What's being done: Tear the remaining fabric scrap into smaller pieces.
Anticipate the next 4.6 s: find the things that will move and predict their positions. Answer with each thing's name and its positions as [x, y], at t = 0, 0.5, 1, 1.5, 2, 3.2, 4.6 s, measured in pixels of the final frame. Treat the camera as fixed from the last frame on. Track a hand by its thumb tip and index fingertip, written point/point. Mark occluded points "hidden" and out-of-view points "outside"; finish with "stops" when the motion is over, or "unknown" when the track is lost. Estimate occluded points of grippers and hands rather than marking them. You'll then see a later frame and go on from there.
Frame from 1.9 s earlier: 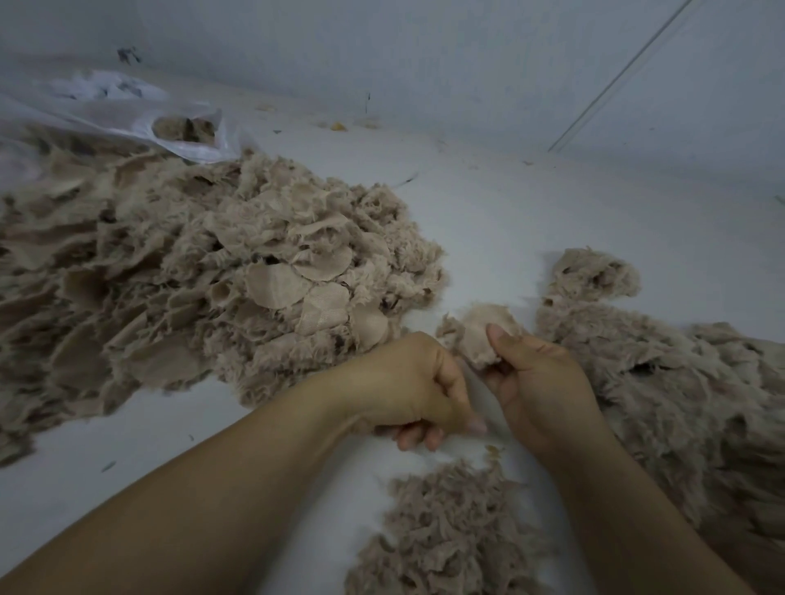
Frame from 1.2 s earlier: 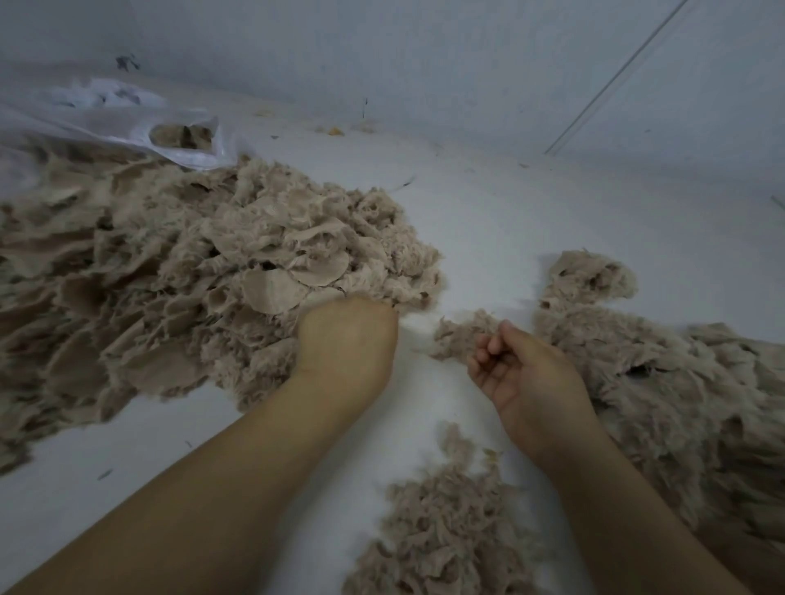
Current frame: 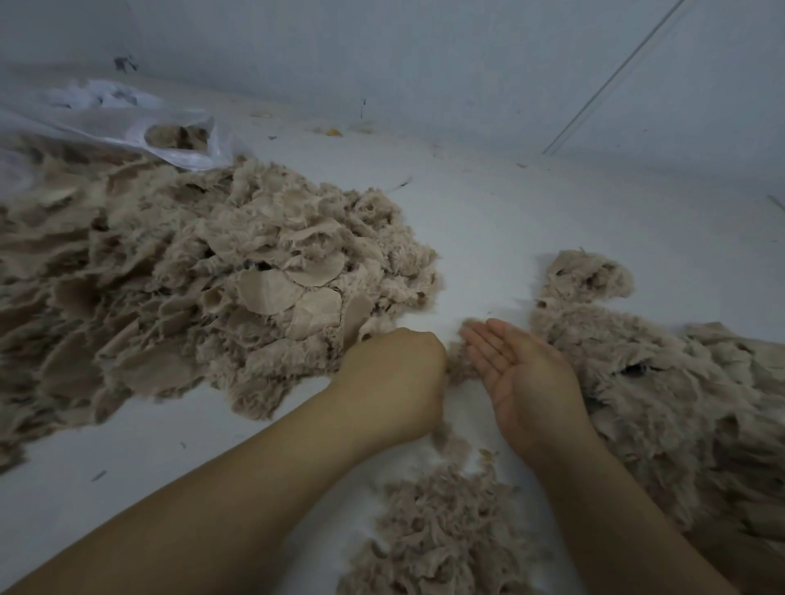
frayed beige fabric scrap: [459, 362] [461, 353] [463, 346] [465, 340] [436, 325] [474, 346] [461, 346]
left hand: [427, 378]/[416, 383] [444, 355]/[452, 355] [468, 355]/[465, 337] [441, 343]/[446, 354] [427, 315]/[435, 333] [453, 365]/[464, 367] [444, 313]/[443, 351]
right hand: [500, 328]/[484, 320] [497, 328]/[481, 320] [496, 328]/[478, 320] [495, 330]/[483, 321] [493, 336]/[484, 326] [474, 334]/[457, 354] [463, 330]/[452, 371]

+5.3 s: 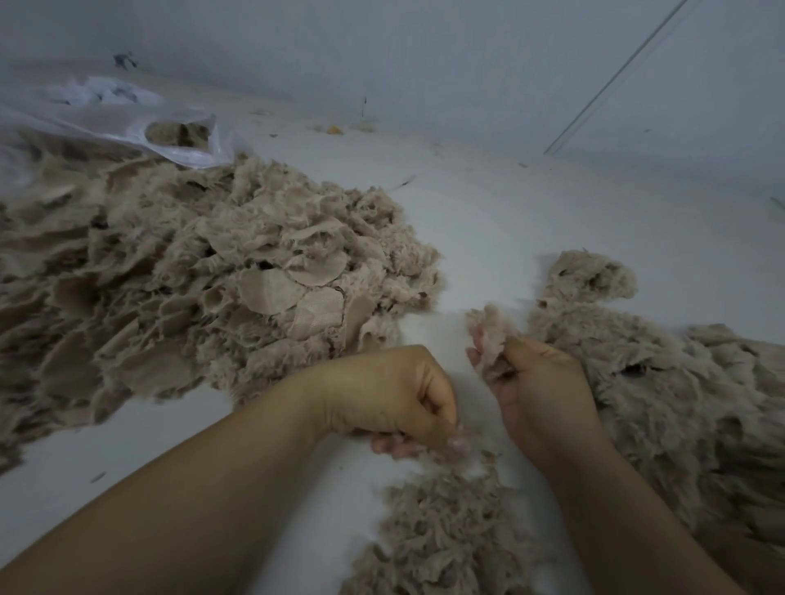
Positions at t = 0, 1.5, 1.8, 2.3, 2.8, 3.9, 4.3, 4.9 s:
frayed beige fabric scrap: [492, 337] [373, 262] stops
small beige fabric scrap: hidden hidden [479, 397] [469, 334] [467, 369] [337, 272] stops
clump of beige fabric scraps: [589, 276] [589, 276] [589, 276] [589, 276] [589, 276] [589, 276] [589, 276] [607, 272]
left hand: [468, 439]/[448, 445] [456, 376]/[483, 355] [428, 404]/[447, 403] [473, 343]/[457, 338] [461, 321]/[455, 354] [496, 328]/[521, 313] [509, 332]/[515, 341] [561, 308]/[604, 267]
right hand: [489, 334]/[479, 352] [526, 335]/[507, 324] [525, 336]/[508, 327] [476, 339]/[464, 336] [467, 337]/[463, 342] [544, 335]/[531, 343] [559, 337]/[544, 327] [586, 339]/[567, 318]

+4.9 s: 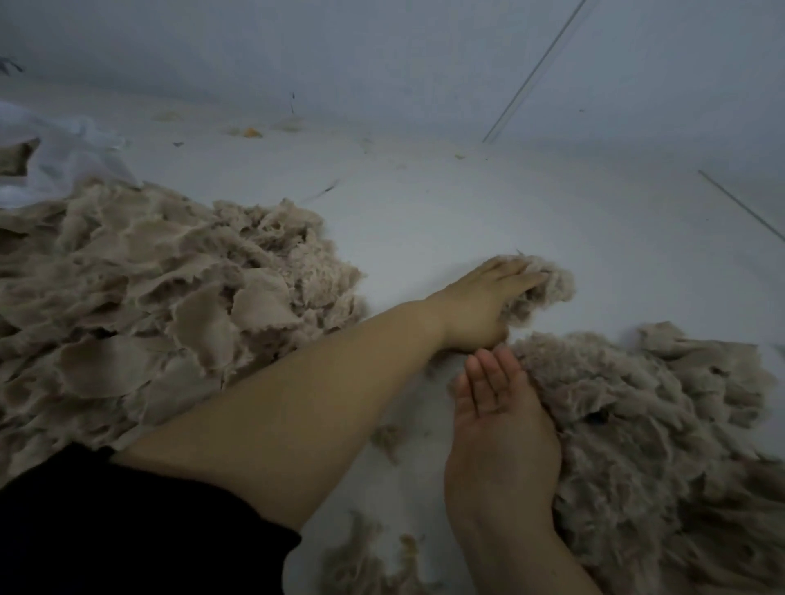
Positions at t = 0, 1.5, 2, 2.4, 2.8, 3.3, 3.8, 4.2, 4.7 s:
clump of beige fabric scraps: [537, 285] outside stops
rounded beige fabric scrap: hidden [388, 391] [365, 397] [387, 389] [377, 409] [373, 421] [71, 286] stops
left hand: [496, 324]/[537, 272] [374, 375]/[381, 421] [334, 366]/[329, 401] [379, 389]/[372, 383] [372, 391]/[349, 386] [356, 402]/[337, 448] [387, 434]/[373, 412] [387, 398]/[379, 392] [347, 384]/[349, 399]
right hand: [518, 369]/[494, 347] [409, 365]/[402, 352] [398, 372]/[398, 365] [386, 386]/[376, 372] [396, 379]/[369, 379] [392, 377]/[383, 359] [431, 363]/[409, 353] [429, 361]/[406, 350] [406, 376]/[403, 357]

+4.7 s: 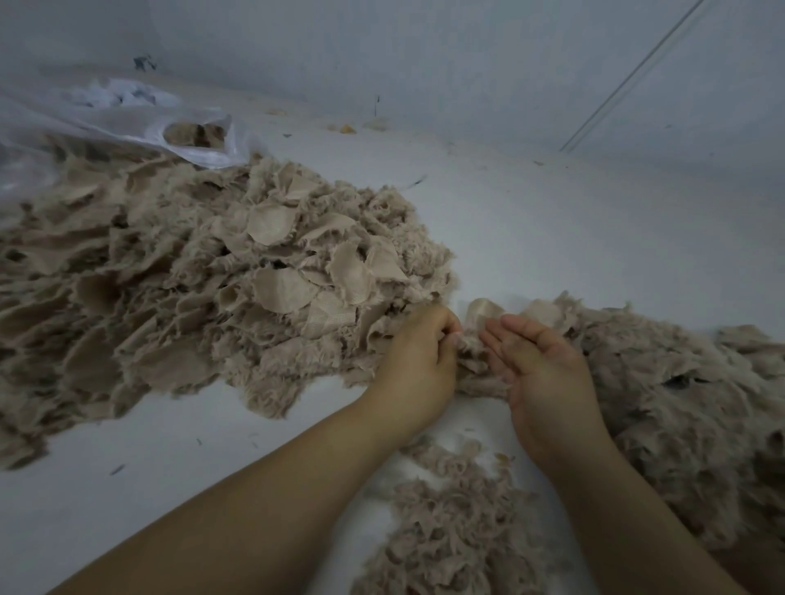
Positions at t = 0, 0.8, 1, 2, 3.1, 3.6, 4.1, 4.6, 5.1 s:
curled beige fabric scrap: [472, 337] [482, 346] [471, 341] [321, 201] stops
jagged beige fabric scrap: hidden hidden hidden hidden [472, 340] [481, 346] [269, 224] stops
left hand: [454, 331]/[456, 341] [464, 318]/[472, 330] [451, 320]/[456, 337] [483, 376]/[468, 344] [459, 320]/[458, 341] [468, 324]/[455, 371] [460, 346]/[481, 326] [449, 329]/[462, 339] [442, 305]/[453, 324]
right hand: [500, 334]/[500, 317] [498, 345]/[487, 323] [483, 326]/[467, 353] [524, 321]/[493, 327] [488, 328]/[467, 343] [506, 318]/[469, 340] [533, 320]/[491, 330] [508, 328]/[498, 322] [494, 325]/[476, 336]

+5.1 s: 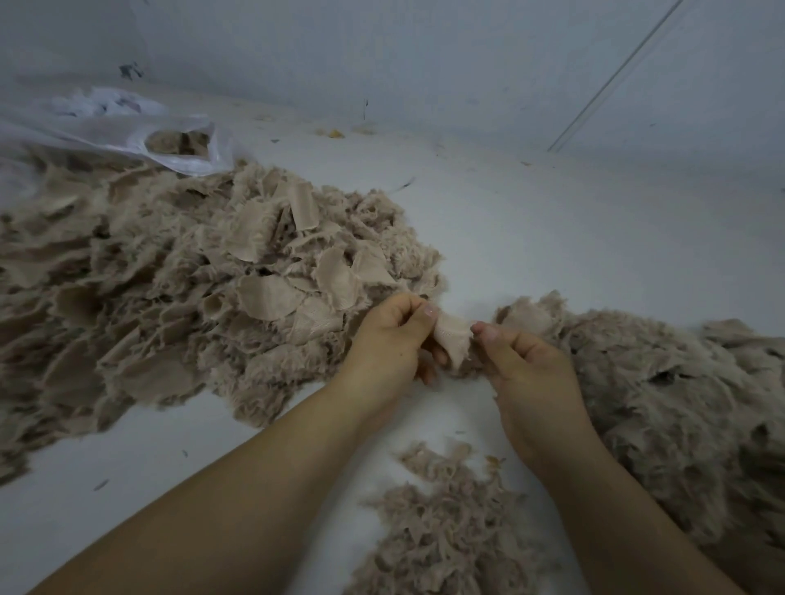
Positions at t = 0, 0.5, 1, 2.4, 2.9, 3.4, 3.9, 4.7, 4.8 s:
smooth beige fabric scrap: [451, 337] [464, 347] [340, 175] [334, 203] stops
ragged beige fabric scrap: hidden hidden hidden hidden hidden [493, 358] [481, 373] [478, 348] [481, 352]
left hand: [429, 308]/[440, 327] [449, 321]/[451, 352] [400, 277]/[369, 232] [450, 328]/[450, 353] [454, 349]/[467, 310] [465, 362]/[461, 367] [486, 381]/[488, 380] [474, 338]/[458, 321] [490, 355]/[465, 329]
right hand: [482, 327]/[464, 339] [486, 326]/[458, 346] [512, 326]/[491, 339] [495, 316]/[461, 333] [537, 310]/[486, 309] [583, 325]/[539, 308] [557, 311]/[505, 307] [491, 333]/[490, 313] [495, 331]/[493, 313]

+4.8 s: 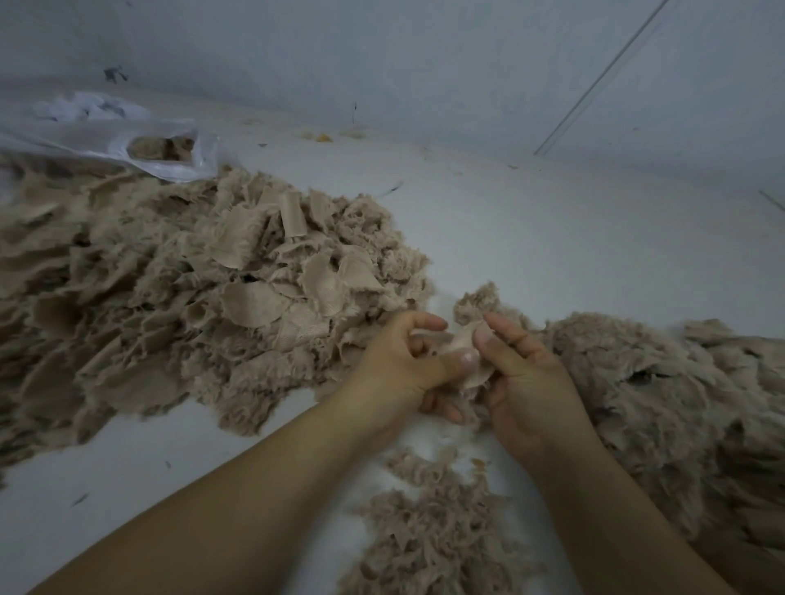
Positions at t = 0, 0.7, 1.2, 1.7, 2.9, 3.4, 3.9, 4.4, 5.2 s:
ragged beige fabric scrap: [467, 356] [475, 355] [476, 359] [291, 176] hidden hidden hidden hidden hidden
crumpled beige fabric scrap: [481, 305] [481, 305] [481, 305] [481, 305] [460, 339] [439, 334] [450, 330] [466, 347] [460, 350]
left hand: [475, 358]/[451, 333] [471, 422]/[448, 415] [464, 426]/[441, 423] [459, 320]/[454, 256] [443, 345]/[466, 332] [438, 342]/[433, 302] [430, 326]/[438, 318] [444, 340]/[460, 325] [439, 330]/[449, 354]
right hand: [480, 335]/[479, 316] [483, 331]/[492, 319] [485, 329]/[495, 317] [517, 326]/[498, 320] [518, 326]/[498, 317] [482, 327]/[468, 319] [470, 334]/[448, 335] [475, 330]/[451, 343] [465, 336]/[450, 349]

